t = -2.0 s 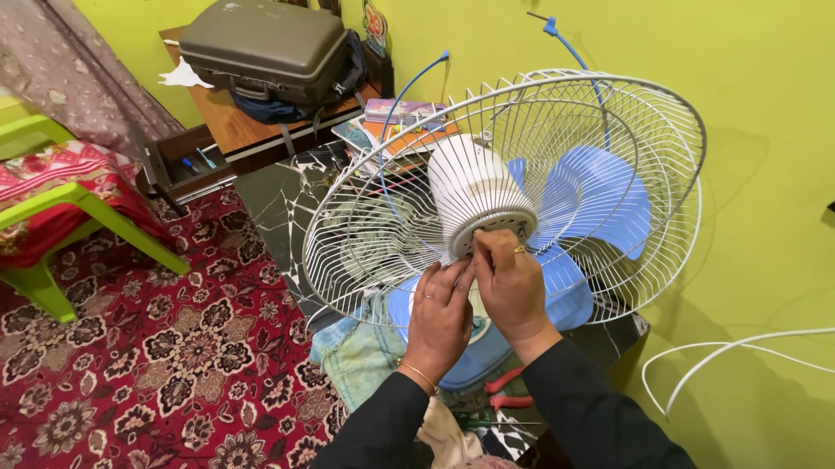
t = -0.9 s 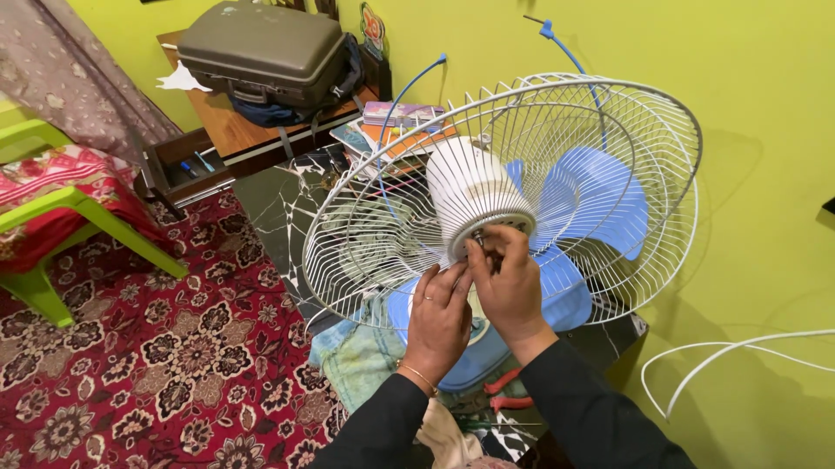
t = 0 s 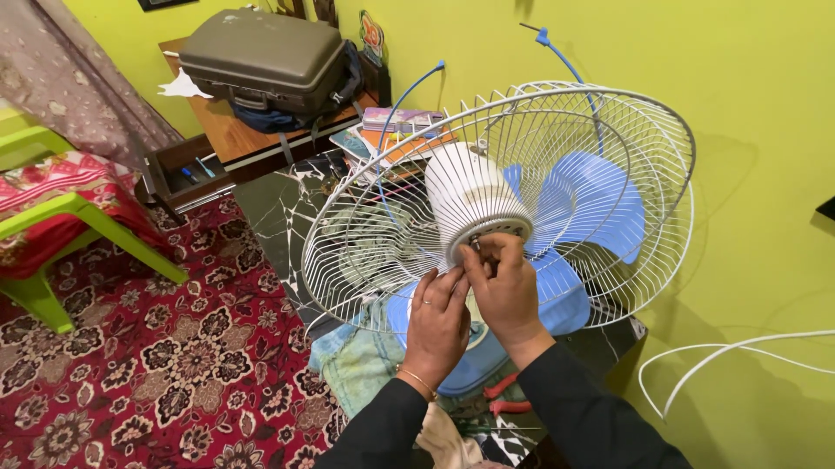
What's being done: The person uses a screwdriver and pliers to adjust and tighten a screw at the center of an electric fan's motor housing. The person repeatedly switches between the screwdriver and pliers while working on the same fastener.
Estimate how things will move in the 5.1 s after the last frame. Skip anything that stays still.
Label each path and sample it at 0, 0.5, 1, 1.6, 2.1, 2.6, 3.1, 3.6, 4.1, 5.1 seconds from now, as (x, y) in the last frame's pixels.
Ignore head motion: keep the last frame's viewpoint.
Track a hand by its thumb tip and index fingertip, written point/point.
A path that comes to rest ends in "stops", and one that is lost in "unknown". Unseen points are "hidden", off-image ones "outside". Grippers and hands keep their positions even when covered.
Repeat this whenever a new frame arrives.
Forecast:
left hand: (461, 304)/(469, 271) (460, 304)/(469, 270) (460, 305)/(470, 270) (460, 305)/(470, 271) (460, 305)/(469, 272) (461, 305)/(470, 271) (461, 305)/(469, 273) (467, 300)/(462, 270) (463, 263)/(477, 236) (464, 255)/(472, 240)
right hand: (465, 253)/(486, 241) (471, 258)/(473, 245) (469, 250)/(483, 241) (468, 251)/(484, 241) (472, 253)/(476, 241) (470, 251)/(484, 241) (467, 246)/(484, 244) (463, 266)/(487, 234) (515, 240)/(502, 221) (489, 268)/(492, 234)

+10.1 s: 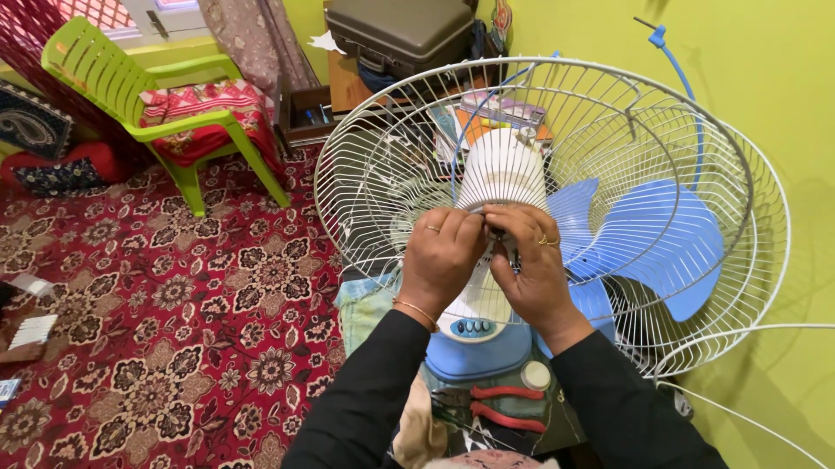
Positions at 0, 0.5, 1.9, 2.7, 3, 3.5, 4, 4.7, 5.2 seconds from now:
white wire rear fan guard: (522, 190) (521, 194) (522, 193) (523, 193) (523, 191) (523, 193) (524, 193) (518, 207) (509, 204)
left hand: (483, 228)/(478, 219) (468, 241)/(482, 216) (487, 226)/(474, 229) (486, 228)/(474, 227) (487, 221)/(476, 231) (482, 228)/(477, 225) (488, 215)/(473, 234) (493, 229)/(471, 245) (487, 240)/(461, 254)
right hand: (496, 253)/(490, 218) (498, 254)/(490, 218) (500, 253)/(493, 214) (501, 253)/(494, 215) (502, 253)/(495, 215) (496, 249)/(506, 211) (482, 274)/(490, 262) (478, 273)/(489, 270) (475, 269)/(486, 269)

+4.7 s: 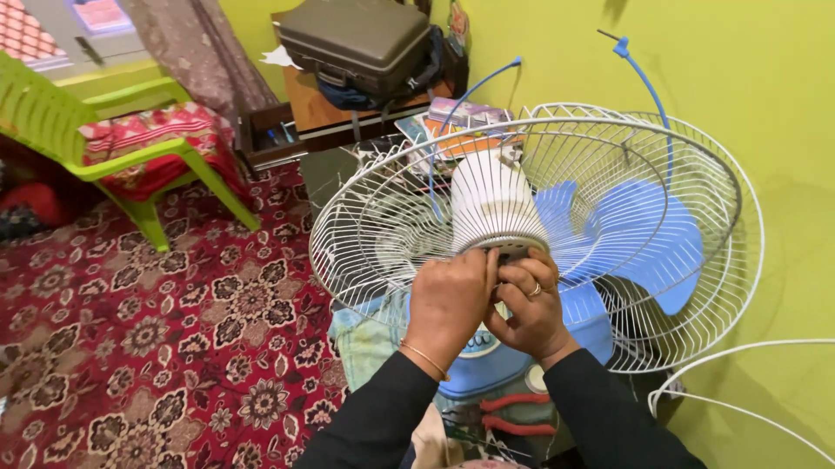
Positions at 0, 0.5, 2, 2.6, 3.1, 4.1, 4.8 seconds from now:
left hand: (497, 258)/(476, 276) (494, 272)/(467, 287) (459, 275)/(478, 255) (463, 277)/(489, 256) (490, 267)/(480, 254) (472, 275)/(485, 246) (485, 267)/(472, 268)

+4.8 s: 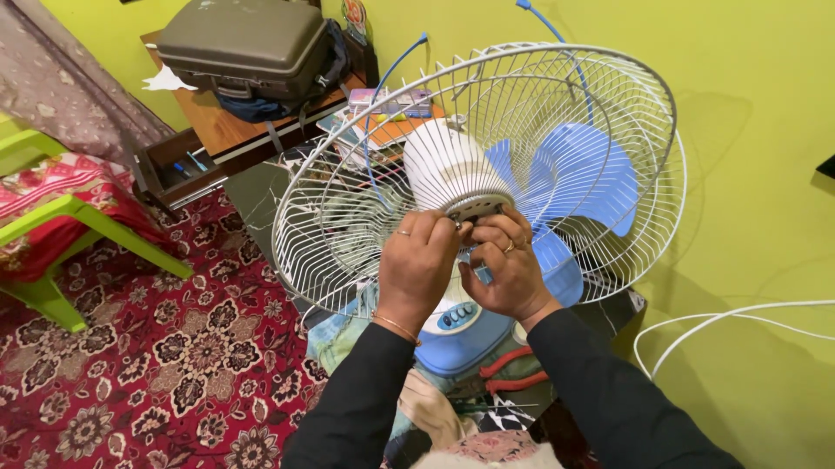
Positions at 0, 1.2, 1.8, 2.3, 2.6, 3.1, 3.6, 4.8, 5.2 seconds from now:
left hand: (460, 229)/(449, 232) (445, 248)/(463, 215) (454, 244)/(466, 211) (455, 239)/(455, 221) (462, 231)/(453, 217) (444, 247)/(457, 220) (447, 251)/(465, 216) (449, 248)/(464, 220) (461, 235)/(458, 225)

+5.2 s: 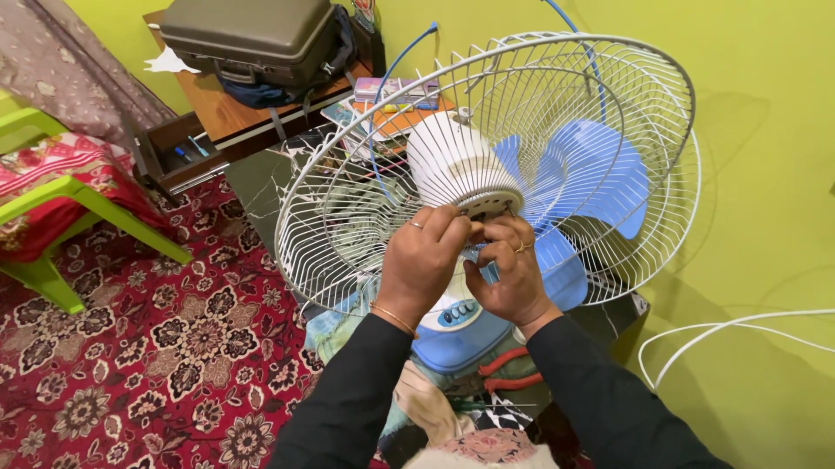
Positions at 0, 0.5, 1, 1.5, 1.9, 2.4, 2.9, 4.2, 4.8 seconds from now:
left hand: (468, 232)/(465, 221) (453, 244)/(472, 216) (469, 231)/(466, 210) (451, 247)/(473, 217) (462, 236)/(464, 225) (451, 247)/(472, 220) (473, 231)/(460, 230) (474, 233)/(470, 226) (458, 241)/(466, 219)

